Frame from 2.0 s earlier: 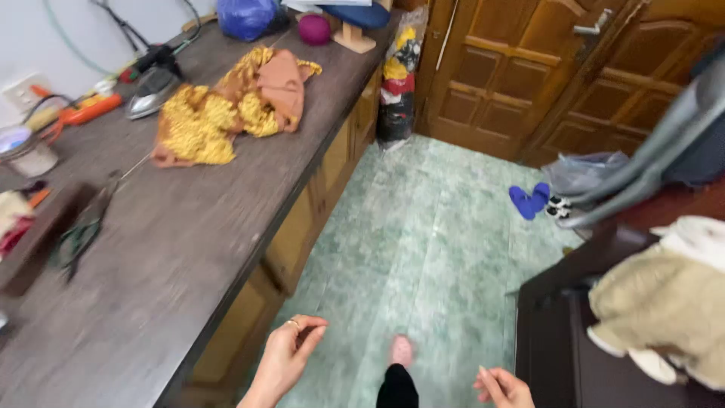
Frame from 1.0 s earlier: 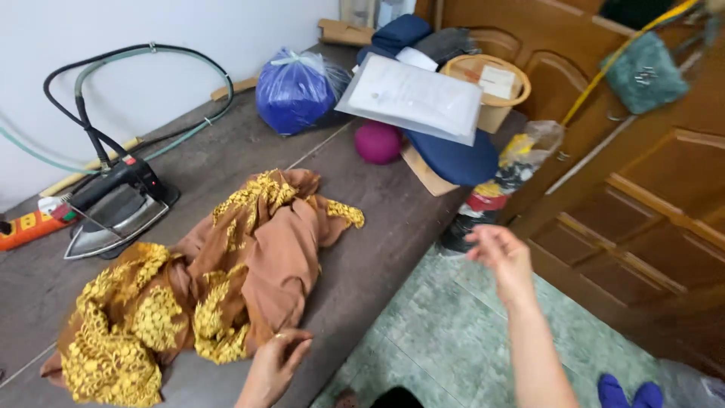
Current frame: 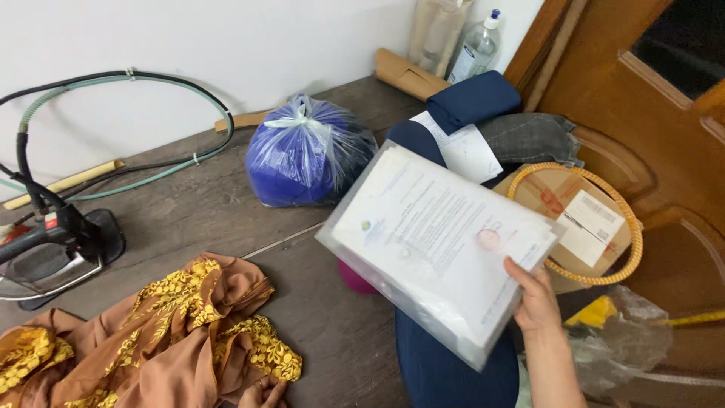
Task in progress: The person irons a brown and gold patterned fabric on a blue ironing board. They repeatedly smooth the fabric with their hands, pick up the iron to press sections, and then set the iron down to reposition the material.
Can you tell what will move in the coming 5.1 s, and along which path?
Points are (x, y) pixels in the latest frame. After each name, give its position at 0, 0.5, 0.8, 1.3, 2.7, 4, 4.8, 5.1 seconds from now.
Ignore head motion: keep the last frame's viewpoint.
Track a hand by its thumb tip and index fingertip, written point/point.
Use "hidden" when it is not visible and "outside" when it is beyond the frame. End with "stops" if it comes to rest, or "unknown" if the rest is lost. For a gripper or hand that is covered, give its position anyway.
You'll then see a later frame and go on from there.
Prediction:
brown fabric with gold embroidery: (153, 346) (153, 346) (153, 346) (153, 346) (153, 346) hidden outside outside
blue sleeve ironing board: (442, 340) (442, 340) (442, 340) (436, 264) (401, 336) outside outside outside
documents in clear plastic folder: (439, 249) (563, 178) (542, 187) (530, 193) (530, 193) hidden hidden hidden
magenta round cushion: (355, 279) (355, 279) (355, 279) (372, 265) (370, 210) stops
left hand: (285, 382)/(285, 387) (283, 383)/(284, 395) (298, 378)/(297, 388) (366, 257)/(346, 281) outside/(329, 396) unknown
right hand: (506, 264)/(508, 244) (626, 207)/(632, 193) (594, 238)/(606, 224) (452, 227)/(446, 240) (477, 345)/(472, 339) outside outside outside

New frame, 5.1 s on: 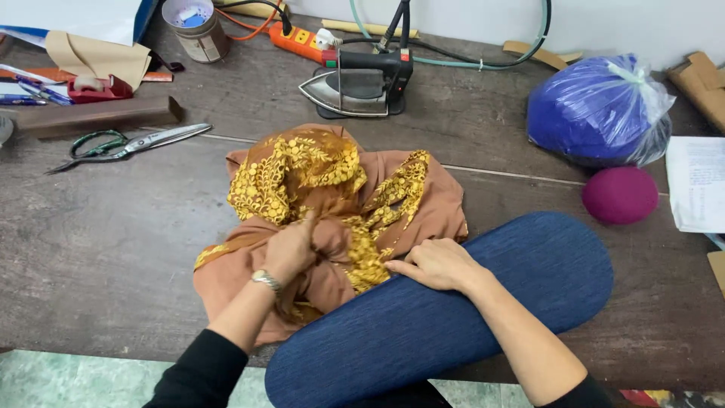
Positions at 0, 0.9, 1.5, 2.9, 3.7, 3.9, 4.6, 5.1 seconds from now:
brown fabric with gold embroidery: (323, 221) (162, 224) (163, 255) (189, 254) (183, 264) (173, 266) (142, 252) (189, 234)
blue sleeve ironing board: (442, 312) (456, 299) stops
left hand: (313, 253)/(314, 218) (245, 252)/(242, 250) (22, 323)/(42, 299) (234, 276)/(244, 273) (142, 303)/(160, 295) (185, 305)/(197, 298) outside (49, 166)/(81, 130)
right hand: (388, 265)/(414, 283) (367, 232)/(366, 232) (216, 241)/(190, 245) (300, 227)/(286, 199) (283, 294)/(271, 274) (227, 318)/(186, 281) (222, 261)/(193, 253) (302, 319)/(317, 324)

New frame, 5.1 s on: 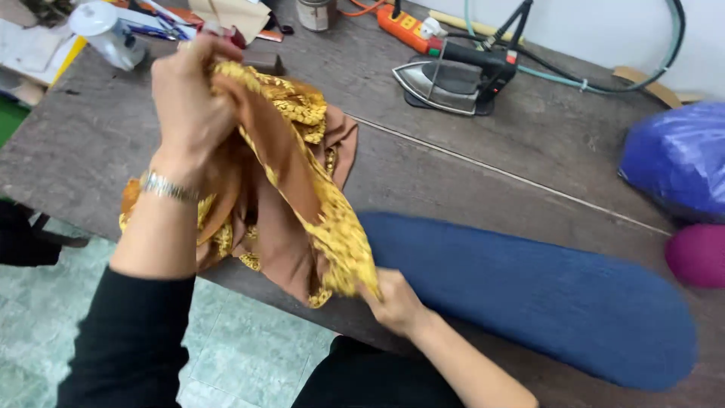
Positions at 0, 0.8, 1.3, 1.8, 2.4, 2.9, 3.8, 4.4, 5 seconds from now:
brown fabric with gold embroidery: (272, 181) (336, 151) (309, 165) (280, 159) (279, 155) (285, 154) (292, 155) (298, 153) (303, 174)
left hand: (206, 86)/(238, 61) (337, 41)/(350, 33) (349, 114)/(332, 57) (340, 229)/(333, 223) (295, 192)/(295, 191) (373, 214)/(349, 180) (376, 198)/(373, 183) (321, 206)/(313, 193) (365, 275)/(361, 277)
right hand: (359, 282)/(370, 292) (450, 165)/(450, 190) (395, 193)/(395, 191) (393, 196)/(389, 193) (374, 169)/(368, 165) (411, 167)/(410, 168) (422, 171)/(415, 171) (439, 165)/(432, 153) (443, 202)/(437, 196)

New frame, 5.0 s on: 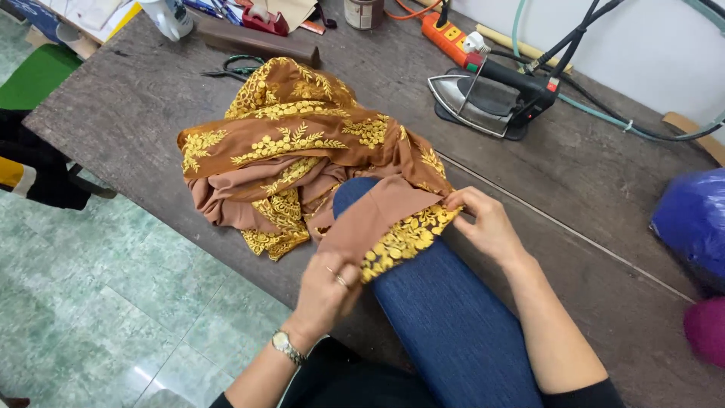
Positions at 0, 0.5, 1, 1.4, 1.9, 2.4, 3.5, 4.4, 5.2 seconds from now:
brown fabric with gold embroidery: (317, 164) (318, 165) (316, 162) (319, 160) (314, 153) (322, 154) (314, 157) (302, 144) (310, 150)
left hand: (359, 276)/(355, 278) (368, 271)/(360, 255) (368, 272)/(362, 264) (359, 264)/(356, 263) (339, 203)/(343, 207) (354, 222)/(357, 222) (361, 176)/(362, 169) (383, 195)/(369, 182) (357, 217)/(383, 198)
right hand: (455, 219)/(449, 211) (478, 236)/(466, 238) (442, 229)/(432, 221) (440, 220)/(424, 209) (431, 203)/(428, 195) (407, 268)/(409, 266) (431, 235)/(436, 216) (388, 237)/(389, 233) (431, 203)/(431, 201)

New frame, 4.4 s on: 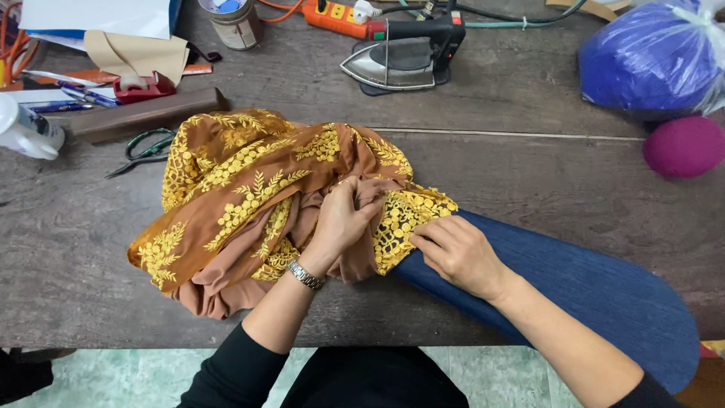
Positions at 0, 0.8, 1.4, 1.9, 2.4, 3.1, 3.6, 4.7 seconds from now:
brown fabric with gold embroidery: (283, 204) (293, 204) (302, 201) (300, 193) (293, 202) (291, 217) (294, 216) (290, 211)
steam iron: (402, 57) (402, 57) (402, 57) (413, 63) (429, 90) (565, 256) (563, 291) (509, 274)
left hand: (385, 206)/(363, 202) (373, 241)/(388, 210) (379, 245)/(380, 207) (385, 239)/(384, 207) (380, 237)/(379, 206) (393, 249)/(412, 227) (411, 257)/(432, 236) (394, 252)/(408, 225)
right hand: (419, 245)/(416, 240) (435, 190)/(433, 189) (446, 169)/(439, 166) (395, 43)/(405, 37) (404, 76)/(426, 76) (580, 235)/(583, 241) (564, 277)/(569, 282) (501, 268)/(520, 259)

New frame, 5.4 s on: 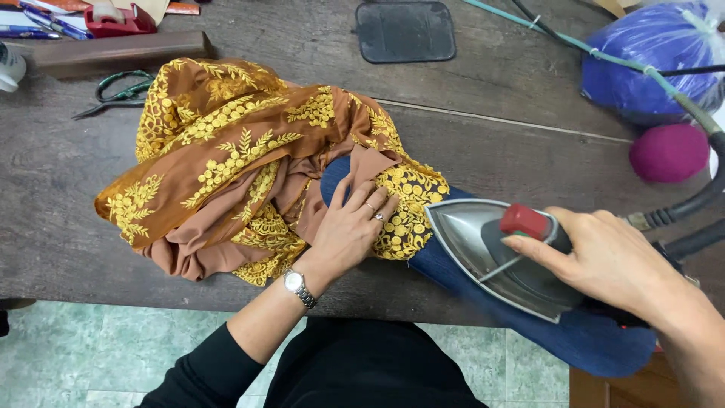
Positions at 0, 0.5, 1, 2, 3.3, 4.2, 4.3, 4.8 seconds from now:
brown fabric with gold embroidery: (270, 168) (257, 166) (251, 164) (241, 160) (239, 153) stops
steam iron: (515, 258) (447, 230) (453, 237) (425, 213) (400, 174) (480, 232) (510, 253) (578, 147)
dark wooden block: (119, 54) (119, 54) (119, 54) (119, 54) (116, 50) (252, 68) (319, 121) (434, 224)
left hand: (381, 218)/(396, 195) (357, 199)/(364, 181) (362, 188)/(378, 177) (357, 199)/(366, 180) (129, 56)/(136, 28) (237, 88)/(235, 43) (307, 136)/(322, 92) (427, 239)/(452, 211)
right hand: (510, 243)/(530, 242) (444, 215)/(476, 216) (456, 212)/(483, 221) (434, 197)/(463, 205) (407, 188)/(435, 176) (493, 236)/(506, 224) (529, 243)/(535, 240) (581, 115)/(624, 154)

